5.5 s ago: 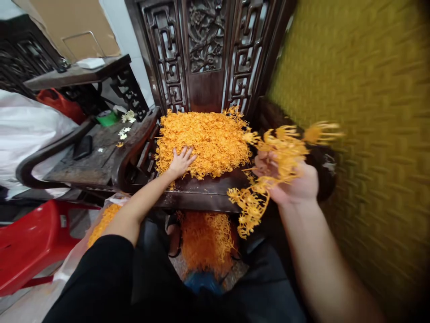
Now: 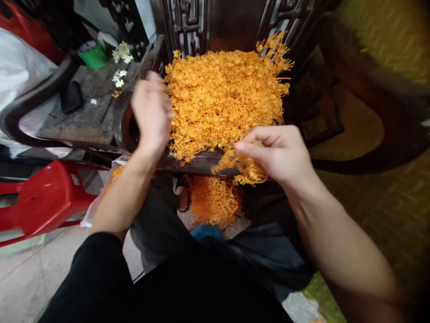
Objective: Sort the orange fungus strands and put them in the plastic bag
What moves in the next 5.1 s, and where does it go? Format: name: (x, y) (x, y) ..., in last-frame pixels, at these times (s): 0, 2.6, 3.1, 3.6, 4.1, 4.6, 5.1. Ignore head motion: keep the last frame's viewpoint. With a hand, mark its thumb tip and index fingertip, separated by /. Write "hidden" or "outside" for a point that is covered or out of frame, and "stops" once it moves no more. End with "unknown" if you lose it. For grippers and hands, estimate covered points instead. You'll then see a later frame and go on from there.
branched orange strand: (245, 166) (247, 147) (235, 155) (240, 135) (275, 135) (243, 141) (231, 150)
left hand: (160, 86)/(177, 99) (207, 103)/(201, 111) (223, 106)/(205, 123) (221, 110)/(214, 121) (232, 134)/(230, 132) (238, 134)/(226, 119) (234, 135)/(224, 135)
right hand: (230, 143)/(241, 153) (243, 126)/(251, 137) (222, 135)/(232, 149) (241, 131)/(240, 143) (278, 96)/(273, 111) (263, 109)/(249, 118) (237, 130)/(246, 132)

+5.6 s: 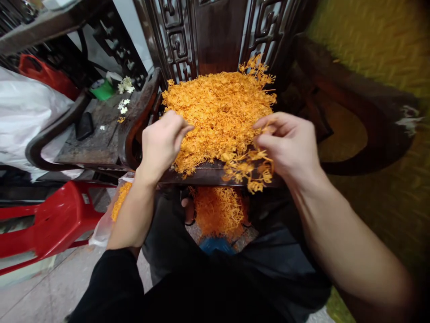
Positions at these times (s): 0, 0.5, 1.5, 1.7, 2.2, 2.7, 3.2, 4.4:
branched orange strand: (250, 165) (234, 157) (245, 153) (235, 150) (210, 165) (217, 151) hidden (252, 153)
left hand: (204, 134)/(196, 139) (231, 160)/(227, 151) (222, 154)/(223, 148) (228, 154)/(221, 159) (214, 136)/(206, 150) (202, 135)/(203, 152) (218, 140)/(213, 149) (196, 135)/(185, 145)
right hand: (241, 139)/(247, 130) (231, 134)/(233, 125) (252, 115)/(256, 101) (242, 120)/(248, 97) (208, 159)/(211, 152) (219, 145)/(224, 138) (210, 154)/(212, 151) (251, 151)/(264, 144)

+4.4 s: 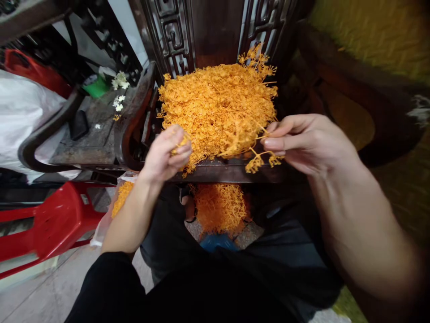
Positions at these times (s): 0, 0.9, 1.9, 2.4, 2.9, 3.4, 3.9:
branched orange strand: (255, 148) (223, 143) (249, 141) (260, 131) (273, 118) hidden hidden
branched orange strand: hidden hidden hidden hidden hidden (234, 159) (223, 149)
handful of small orange tips: (180, 144) hidden (201, 178) hidden hidden hidden hidden
left hand: (196, 130)/(185, 142) (228, 150)/(219, 144) (205, 186)/(212, 190) (138, 194)/(132, 190) (99, 170)/(108, 155) (239, 139)/(236, 137) (229, 143)/(219, 135)
right hand: (254, 146)/(268, 138) (235, 135)/(243, 124) (243, 107)/(251, 122) unknown

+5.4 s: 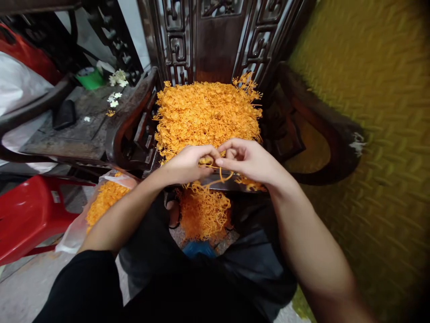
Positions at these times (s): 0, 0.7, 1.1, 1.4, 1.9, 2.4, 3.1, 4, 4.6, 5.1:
branched orange strand: (225, 174) (224, 168) (216, 164) (214, 163) (214, 163) (222, 172) (250, 163) (234, 169) (239, 170) (215, 159)
handful of small orange tips: hidden hidden hidden hidden hidden hidden hidden (193, 149) (186, 142) hidden
left hand: (212, 173)/(220, 164) (214, 153)/(204, 124) (219, 166)/(213, 117) (221, 183)/(227, 137) (221, 167)/(224, 153) (218, 154)/(215, 151) (186, 141)/(178, 135) (207, 122)/(195, 142) (196, 123)/(198, 133) (199, 128)/(201, 137)
right hand: (214, 160)/(217, 157) (216, 149)/(230, 160) (219, 157)/(220, 167) (218, 163)/(214, 162) (213, 160)/(221, 157) (215, 150)/(214, 154) (250, 146)/(248, 149) (225, 139)/(226, 150) (235, 136)/(234, 139) (199, 158)/(200, 152)

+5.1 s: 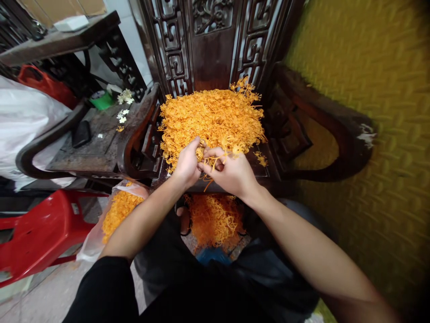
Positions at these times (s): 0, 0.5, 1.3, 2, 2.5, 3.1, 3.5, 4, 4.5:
branched orange strand: (218, 163) (222, 158) (225, 183) (234, 192) (234, 201) (234, 196) (237, 169) (236, 171) (234, 172)
handful of small orange tips: hidden hidden (187, 144) (193, 160) (197, 154) (201, 146) (181, 138) (168, 131) (151, 123)
right hand: (202, 164)/(203, 158) (210, 158)/(207, 157) (207, 179)/(209, 183) (219, 162)/(219, 190) (214, 172)/(224, 202) (213, 170)/(224, 201) (272, 111)/(235, 141) (228, 129)/(219, 144) (236, 131)/(231, 128)

